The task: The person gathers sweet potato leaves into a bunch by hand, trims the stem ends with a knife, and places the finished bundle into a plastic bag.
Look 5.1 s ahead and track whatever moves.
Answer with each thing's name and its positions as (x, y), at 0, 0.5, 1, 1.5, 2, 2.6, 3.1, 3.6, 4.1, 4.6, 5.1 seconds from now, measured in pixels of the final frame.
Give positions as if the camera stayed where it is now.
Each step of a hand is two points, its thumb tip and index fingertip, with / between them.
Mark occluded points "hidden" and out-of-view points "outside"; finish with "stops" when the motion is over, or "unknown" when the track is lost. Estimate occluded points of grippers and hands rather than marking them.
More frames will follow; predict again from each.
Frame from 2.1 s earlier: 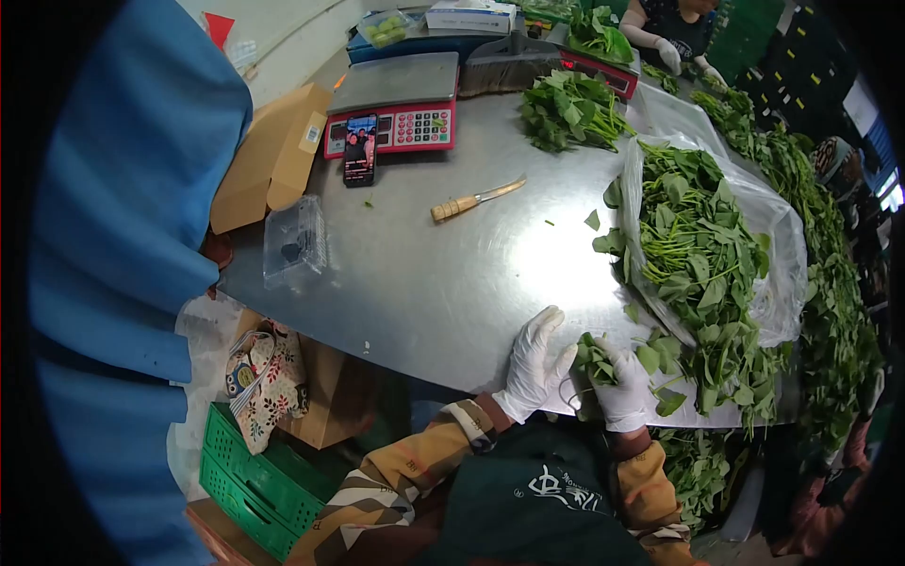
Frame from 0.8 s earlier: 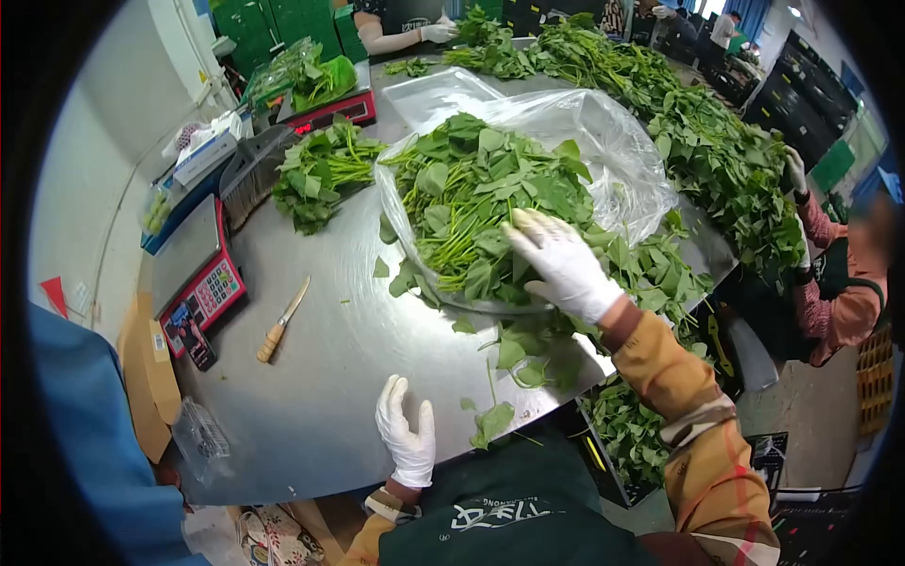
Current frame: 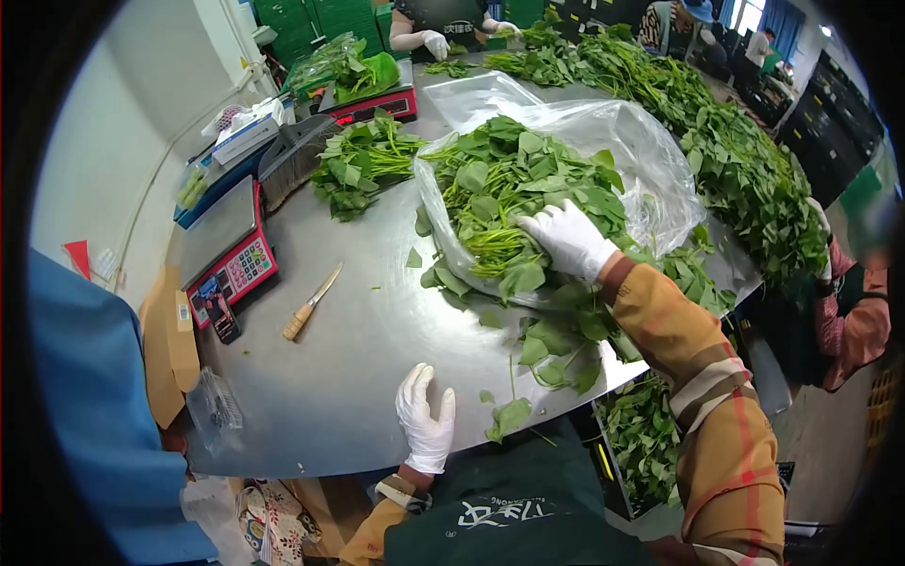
large bunch of sweet potato leaves: (534, 248) (558, 263) (606, 250) (698, 184) (632, 230) (481, 311) (433, 339) (412, 384) (402, 391) (390, 389) (388, 391)
large clear plastic bag of greens: (552, 195) (552, 195) (534, 204) (542, 204) (532, 201) stops
left hand: (450, 394)/(430, 371) (481, 333)/(465, 292) (442, 306)/(445, 278) (439, 303)/(424, 262) (513, 294)/(518, 275) (402, 310)/(401, 285) (474, 420)/(423, 348) (451, 421)/(447, 387) (411, 395)/(410, 374) (397, 393)/(397, 378) (399, 393)/(399, 378)
right hand: (546, 246)/(523, 218) (567, 255)/(547, 237) (632, 237)/(611, 208) (694, 210)/(695, 178) (638, 280)/(634, 239) (497, 354)/(492, 330) (442, 390)/(445, 357) (424, 439)/(405, 399) (408, 449)/(399, 385) (399, 443)/(394, 367) (396, 437)/(392, 377)

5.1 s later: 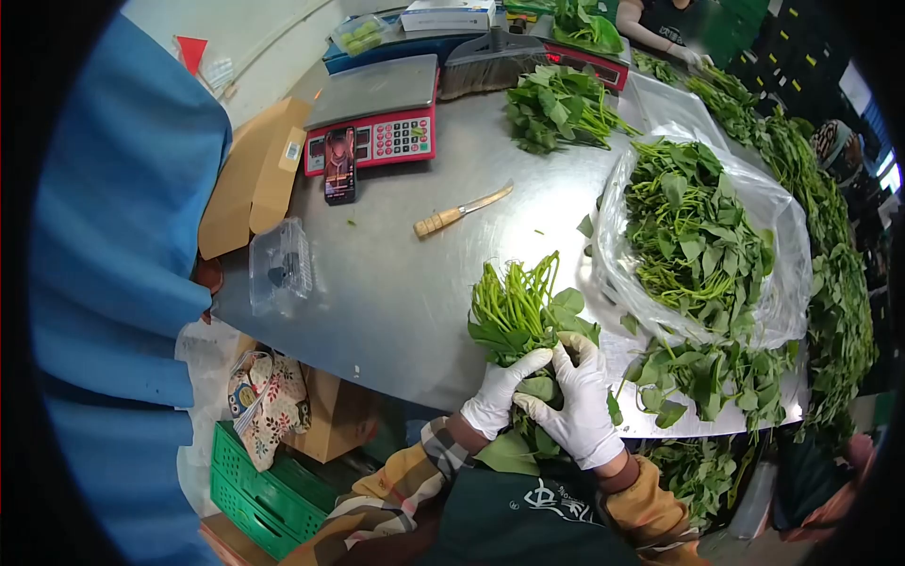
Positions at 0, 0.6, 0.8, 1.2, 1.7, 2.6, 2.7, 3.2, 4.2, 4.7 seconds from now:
wooden-handled curved knife: (461, 211) (461, 211) (461, 211) (461, 211) (461, 211) (461, 211) (461, 211) (457, 214) (534, 294) (720, 441)
large bunch of sweet potato leaves: (526, 347) (483, 357) (487, 367) (515, 376) (506, 388) (437, 361) (436, 360) (438, 361) (455, 373) (511, 395)
pile of loose leaf scraps: (710, 379) (710, 379) (710, 379) (720, 379) (746, 389) (731, 381) (731, 381) (731, 381) (731, 381) (748, 404)
left hand: (544, 356)/(545, 339) (462, 336)/(483, 323) (463, 348)/(483, 335) (494, 356)/(516, 344) (479, 360)/(503, 347) (414, 356)/(435, 348) (415, 357)/(435, 350) (415, 356)/(437, 348) (414, 349)/(446, 340) (484, 341)/(520, 336)
right hand: (522, 400)/(555, 339) (679, 398)/(694, 377) (676, 408)/(691, 386) (678, 413)/(693, 388) (650, 380)/(666, 353) (445, 250)/(446, 202) (437, 247)/(441, 202) (430, 234)/(438, 212) (546, 325)/(535, 303) (705, 468)/(725, 450)

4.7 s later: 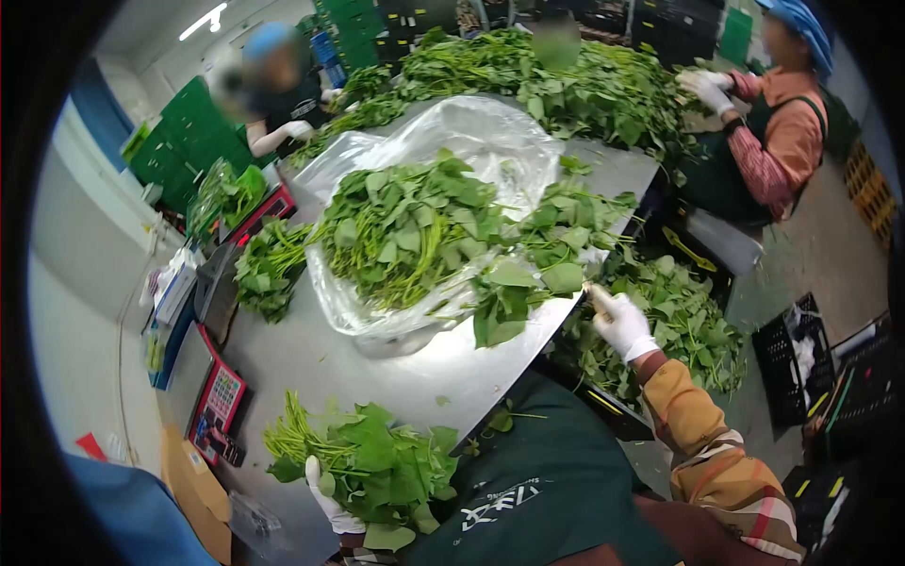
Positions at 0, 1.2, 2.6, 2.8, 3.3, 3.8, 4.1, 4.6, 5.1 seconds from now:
wooden-handled curved knife: (591, 287) (664, 319) (632, 353) (645, 355) (627, 350) (670, 354) (635, 342) (637, 355) (549, 362)
large bunch of sweet potato leaves: (368, 464) (515, 348) (630, 368) (608, 364) (626, 362) (593, 332) (588, 329) (558, 355) (546, 421)
left hand: (310, 456)/(331, 433) (503, 340)/(508, 332) (620, 375)/(622, 366) (598, 359)/(602, 348) (637, 371)/(635, 342) (617, 348)/(614, 319) (603, 355)/(607, 317) (596, 372)/(586, 336) (563, 409)/(556, 388)
right hand: (600, 319)/(594, 291) (656, 324)/(656, 320) (643, 351)/(643, 341) (642, 373)/(642, 368) (654, 354)/(650, 344) (667, 352)/(669, 349) (647, 340)/(649, 336) (622, 345)/(627, 327) (548, 378)/(550, 355)

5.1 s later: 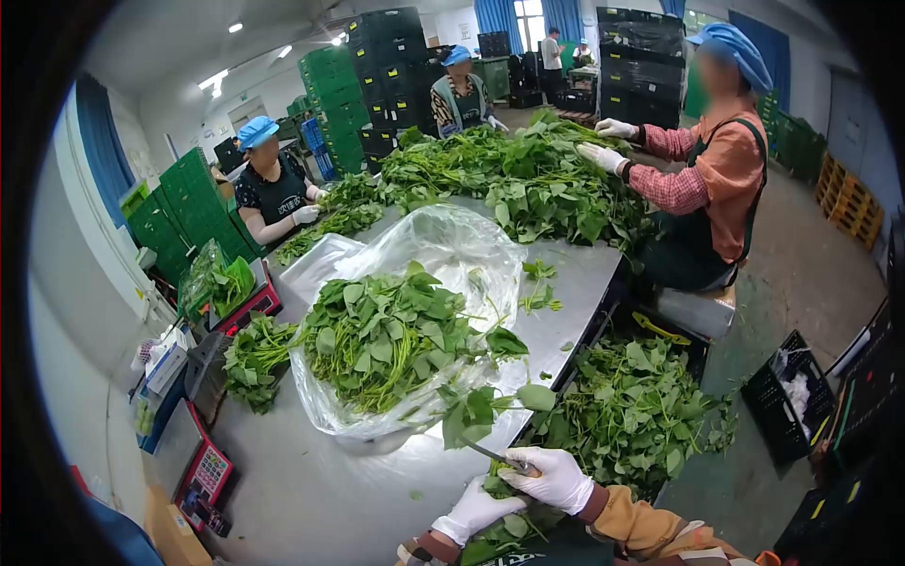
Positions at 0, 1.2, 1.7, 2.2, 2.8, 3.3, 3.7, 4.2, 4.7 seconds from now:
wooden-handled curved knife: (509, 461) (455, 451) (490, 446) (505, 416) (514, 469) (592, 451) (543, 459) (528, 449) hidden
large bunch of sweet potato leaves: (506, 512) (497, 506) (495, 506) (503, 507) (509, 511) (511, 511) (323, 487) (325, 451) (325, 451)
left hand: (524, 501)/(518, 483) (498, 483)/(491, 462) (492, 490)/(492, 465) (509, 494)/(499, 465) (514, 499)/(510, 478) (512, 508)/(514, 481) (332, 492)/(317, 472) (384, 509)/(359, 471) (419, 506)/(398, 487)
right hand: (504, 477)/(506, 457) (459, 469)/(468, 446) (470, 463)/(477, 454) (490, 449)/(491, 444) (537, 480)/(521, 445) (589, 454)/(585, 442) (548, 469)/(542, 451) (531, 456)/(524, 442) (449, 411)/(438, 390)

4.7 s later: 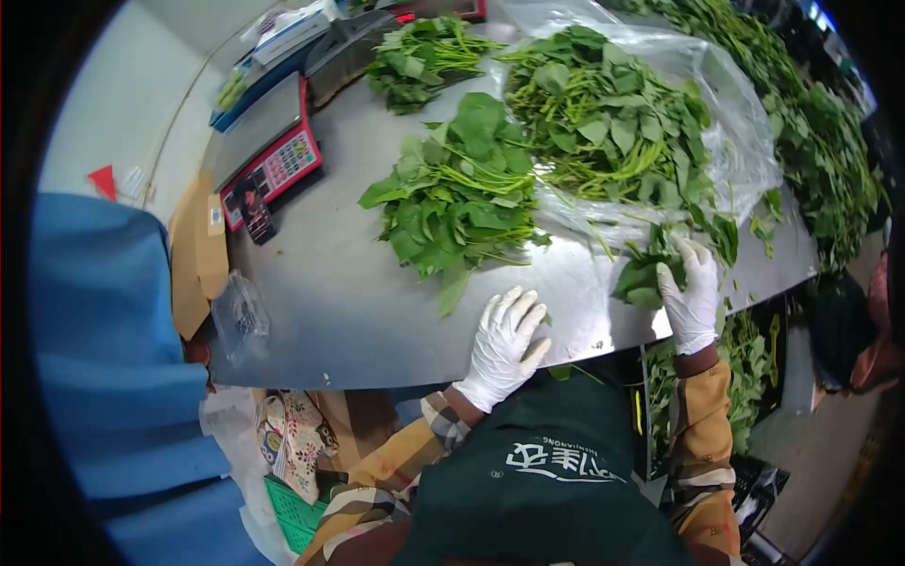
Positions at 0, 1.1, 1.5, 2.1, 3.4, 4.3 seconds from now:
leafy sweet potato sprig: hidden (459, 192) (471, 165) (474, 209) (390, 297) (403, 303)
left hand: (543, 342)/(543, 307) (538, 344)/(532, 311) (537, 343)/(529, 314) (529, 335)/(524, 317) (451, 309)/(471, 317) (459, 313)/(476, 318)
right hand: (664, 269)/(675, 239) (513, 234)/(512, 223) (483, 269)/(475, 253) (505, 302)/(499, 290) (508, 304)/(508, 293) (497, 220)/(499, 177)

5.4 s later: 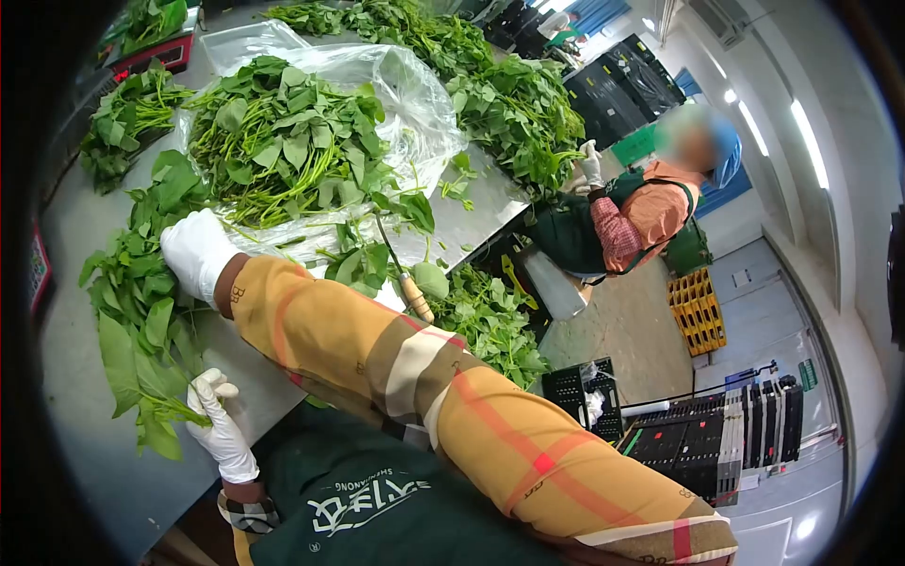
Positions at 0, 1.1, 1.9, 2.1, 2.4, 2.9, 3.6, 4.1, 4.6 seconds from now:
leafy sweet potato sprig: (149, 393) (146, 463) (139, 462) (133, 462) (127, 455) (131, 456) (135, 459) (151, 459) hidden
leafy sweet potato sprig: hidden (133, 364) (141, 366) (134, 361) (130, 369) (131, 379) (145, 380) (138, 388) hidden
left hand: (200, 382)/(215, 376) (170, 428)/(186, 402) (168, 428)/(182, 408) (160, 422)/(173, 405) (164, 406)/(157, 393) (172, 417)/(161, 405) (186, 420)/(179, 413) (176, 424)/(185, 406) (104, 477)/(96, 456)
right hand: (183, 261)/(181, 249) (186, 291)/(185, 284) (196, 321)/(201, 327) (204, 340)/(207, 346) (209, 393)/(211, 387) (211, 402)/(204, 388) (214, 414)/(208, 400) (204, 436)/(193, 429) (169, 362)/(163, 352)

